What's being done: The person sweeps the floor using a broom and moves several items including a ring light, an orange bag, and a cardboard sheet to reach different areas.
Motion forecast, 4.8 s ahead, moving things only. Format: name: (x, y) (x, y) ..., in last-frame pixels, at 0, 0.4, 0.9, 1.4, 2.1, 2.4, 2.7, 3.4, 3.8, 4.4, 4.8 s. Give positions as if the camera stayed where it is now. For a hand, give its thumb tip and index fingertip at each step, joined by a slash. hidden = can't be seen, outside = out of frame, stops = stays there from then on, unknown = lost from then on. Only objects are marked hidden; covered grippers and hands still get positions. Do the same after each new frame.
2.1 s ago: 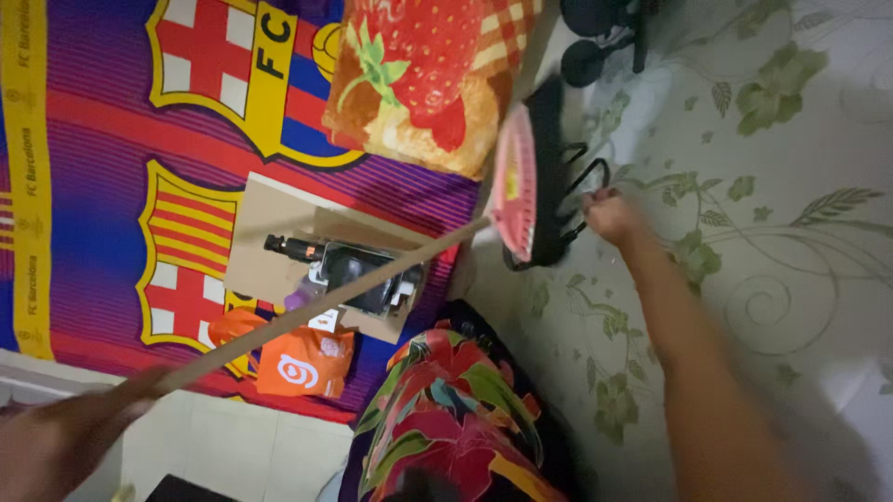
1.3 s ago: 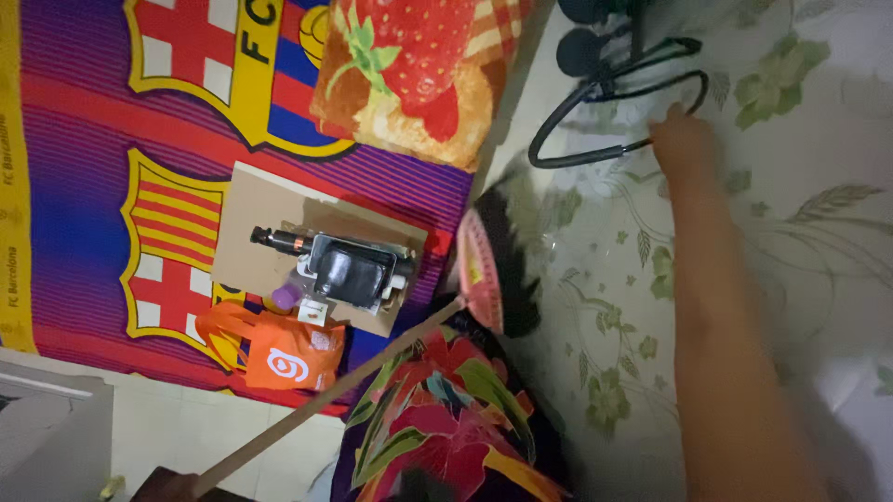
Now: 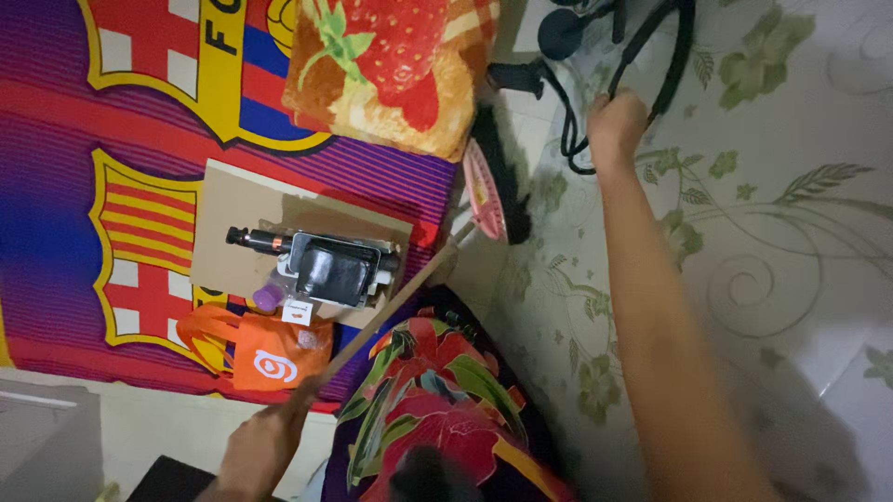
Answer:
pink broom with black bristles and wooden handle: (374, 325) (374, 307) (358, 334) (324, 314) (347, 266) (351, 251) (326, 212) (364, 41) (345, 14) outside (371, 13)
black flexible neck-loop phone holder: (614, 91) (615, 93) (629, 81) (588, 140) (342, 191) (355, 200) stops
small black phone stand with round base: (578, 28) (578, 28) (578, 28) (578, 28) (578, 28) (578, 28) (578, 28) (578, 28) (578, 28) (578, 28) outside
left hand: (313, 404)/(315, 377) (325, 376)/(328, 347) (341, 358)/(348, 337) (358, 307)/(358, 303) (372, 290)/(369, 283) (376, 282)/(369, 272) (293, 216)/(278, 219) (373, 59)/(367, 53) (371, 39)/(365, 33) (348, 6)/outside (314, 34)/(340, 6)
right hand: (603, 95)/(605, 106) (599, 109)/(604, 118) (620, 110)/(625, 109) (592, 219)/(599, 209) (369, 237)/(366, 224) (453, 231)/(453, 220) (511, 261)/(514, 244) (507, 222)/(511, 206) (542, 96)/(548, 83) (553, 23)/outside (559, 63)/(569, 63)

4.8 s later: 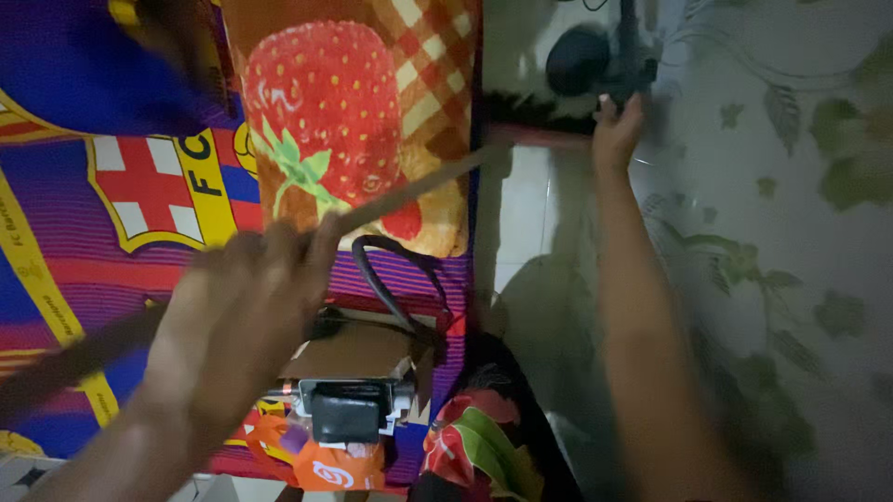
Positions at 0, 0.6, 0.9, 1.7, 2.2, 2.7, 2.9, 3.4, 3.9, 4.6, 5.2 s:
pink broom with black bristles and wooden handle: (356, 219) (369, 399) (366, 396) (416, 440) (414, 428) (400, 419) (379, 426) (402, 432) (401, 424) (379, 420) (394, 431)
small black phone stand with round base: (600, 70) (593, 178) (617, 225) (627, 218) (646, 235) (649, 228) (614, 229) (605, 272) (642, 208) (620, 218) (592, 259)
left hand: (295, 280)/(319, 226) outside/(245, 472) (298, 479)/(294, 450) outside outside outside/(320, 491) outside outside/(294, 501) outside outside outside
right hand: (604, 97)/(618, 90) (592, 169)/(611, 178) (609, 207)/(620, 209) (607, 211)/(618, 209) (644, 200)/(637, 205) (630, 215)/(639, 211) (629, 234)/(625, 225) (587, 270)/(584, 263) (623, 199)/(623, 201) (614, 231)/(615, 223) (587, 268)/(585, 263)

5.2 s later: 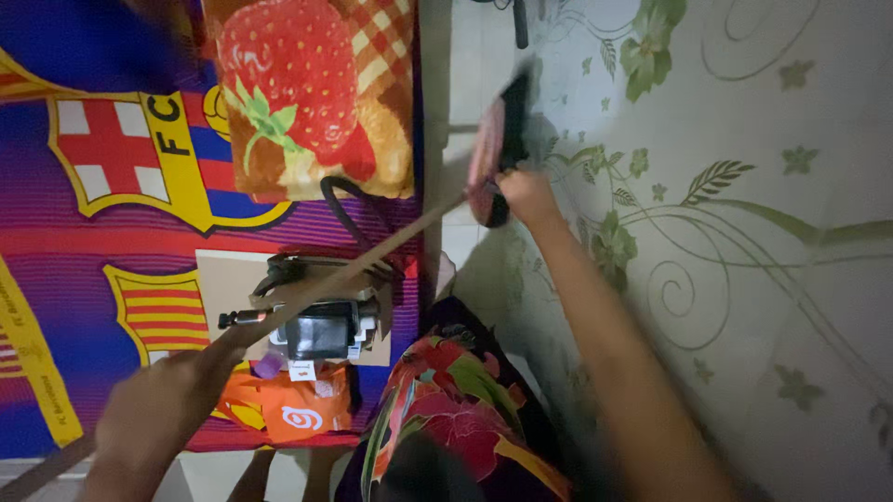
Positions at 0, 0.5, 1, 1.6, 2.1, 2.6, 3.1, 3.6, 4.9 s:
pink broom with black bristles and wooden handle: (342, 276) (343, 280) (316, 231) (296, 168) (290, 168) (278, 181) (260, 178) (260, 207) (319, 107)
small black phone stand with round base: (511, 167) (542, 139) (540, 168) (419, 273) (316, 263) (329, 236) stops
black ring light on a stand: (516, 8) (516, 8) (516, 8) (516, 8) (516, 8) (516, 8) (516, 8) (516, 8) outside
left hand: (228, 366)/(234, 328) (250, 376)/(250, 350) (269, 274)/(275, 251) (326, 165)/(321, 167) (319, 165)/(314, 167) (310, 176)/(307, 176) (296, 177)/(296, 180) (241, 222)/(234, 224) (353, 81)/(350, 88)
right hand: (511, 184)/(509, 181) (534, 145)/(533, 148) (556, 205)/(560, 200) (471, 313)/(463, 300) (315, 305)/(294, 294) (323, 281)/(315, 270) (368, 252)/(354, 226) outside outside

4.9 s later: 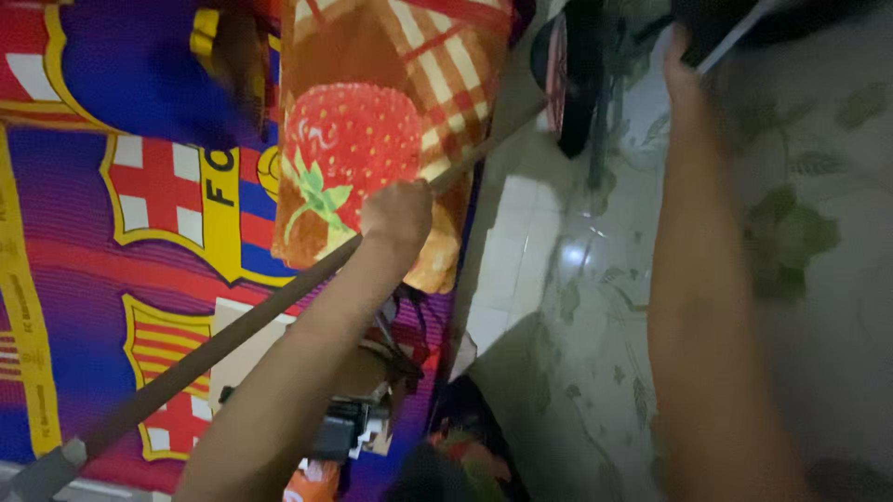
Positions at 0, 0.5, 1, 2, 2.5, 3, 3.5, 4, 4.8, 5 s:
pink broom with black bristles and wooden handle: (384, 220) (375, 291) (378, 393) (368, 394) (354, 404) (339, 411) (347, 418) (353, 410) (350, 443) (373, 447)
black ring light on a stand: (656, 35) (668, 86) (665, 214) (676, 247) (678, 267) (671, 266) (668, 279) (666, 276) (677, 287) (668, 297)
left hand: (423, 201)/(417, 202) (381, 292)/(384, 280) (353, 424)/(354, 411) (330, 445)/(333, 415) (321, 445)/(315, 428) (306, 461)/(308, 442) (329, 446)/(331, 421) (346, 429)/(341, 410) (325, 489)/(323, 462) (345, 483)/(345, 457)
right hand: (667, 38)/(684, 26) (662, 101)/(674, 96) (641, 203)/(646, 198) (629, 222)/(631, 224) (652, 229)/(655, 227) (650, 240)/(656, 238) (650, 242)/(655, 246) (654, 239)/(655, 239) (658, 264)/(659, 268) (653, 274)/(654, 274)

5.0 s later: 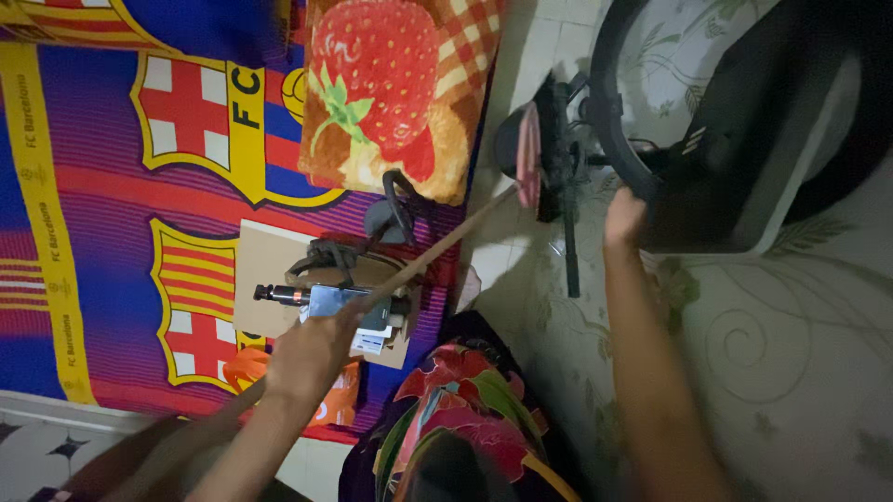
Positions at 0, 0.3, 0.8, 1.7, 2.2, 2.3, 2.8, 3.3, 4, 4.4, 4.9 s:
pink broom with black bristles and wooden handle: (377, 296) (363, 288) (358, 277) (369, 291) (356, 286) (359, 293) (358, 275) (368, 282) (353, 295) (364, 300) (373, 295)
black ring light on a stand: (642, 165) (643, 167) (648, 172) (643, 188) (645, 189) (648, 186) (661, 192) (650, 197) (649, 213) (633, 217) (631, 222)
left hand: (353, 320)/(352, 304) (335, 323)/(334, 308) (344, 300)/(339, 289) (325, 337)/(326, 320) (324, 325)/(326, 308) (320, 332)/(325, 314) (344, 297)/(340, 284) (349, 304)/(349, 289) (317, 336)/(316, 315) (340, 322)/(338, 306) (350, 318)/(348, 303)
right hand: (633, 183)/(634, 186) (639, 182)/(641, 182) (653, 174)/(658, 161) (628, 210)/(630, 218) (637, 196)/(635, 194) (639, 196)/(636, 194) (667, 193)/(669, 179) (648, 201)/(650, 195) (634, 217)/(632, 215) (623, 233)/(619, 240) (628, 233)/(619, 241)

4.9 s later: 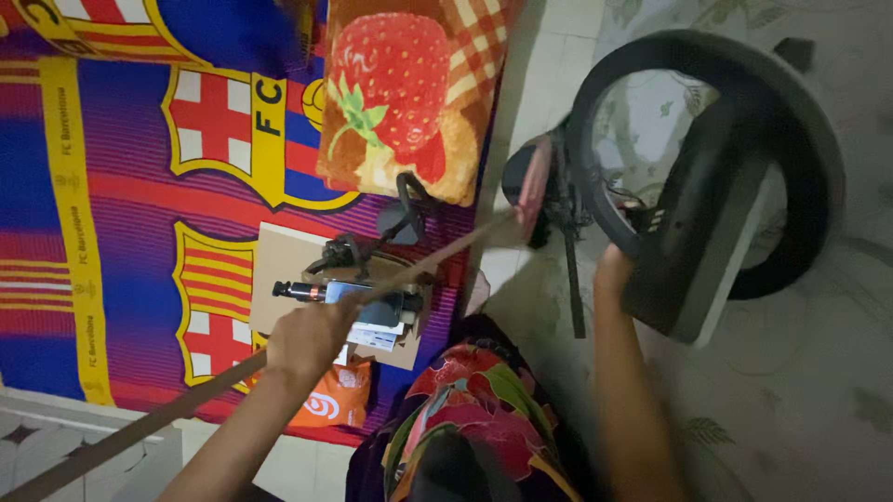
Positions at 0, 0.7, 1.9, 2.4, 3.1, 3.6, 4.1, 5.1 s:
pink broom with black bristles and wooden handle: (374, 293) (354, 283) (338, 313) (356, 303) (374, 308) (348, 145) (436, 45) (481, 59)
black ring light on a stand: (628, 223) (627, 219) (640, 239) (648, 237) (642, 234) (629, 263) (605, 295) (613, 278)
left hand: (352, 315)/(351, 300) (327, 314)/(322, 305) (318, 335)/(318, 320) (324, 335)/(327, 319) (330, 352)/(339, 325) (322, 169)/(302, 170) (464, 8)/(454, 17) (487, 44)/(480, 33)
right hand: (624, 234)/(617, 242) (617, 238)/(610, 248) (650, 228)/(644, 219) (647, 243)/(641, 236) (633, 243)/(624, 245) (605, 271)/(602, 276) (591, 290)/(591, 294) (593, 297)/(592, 301)

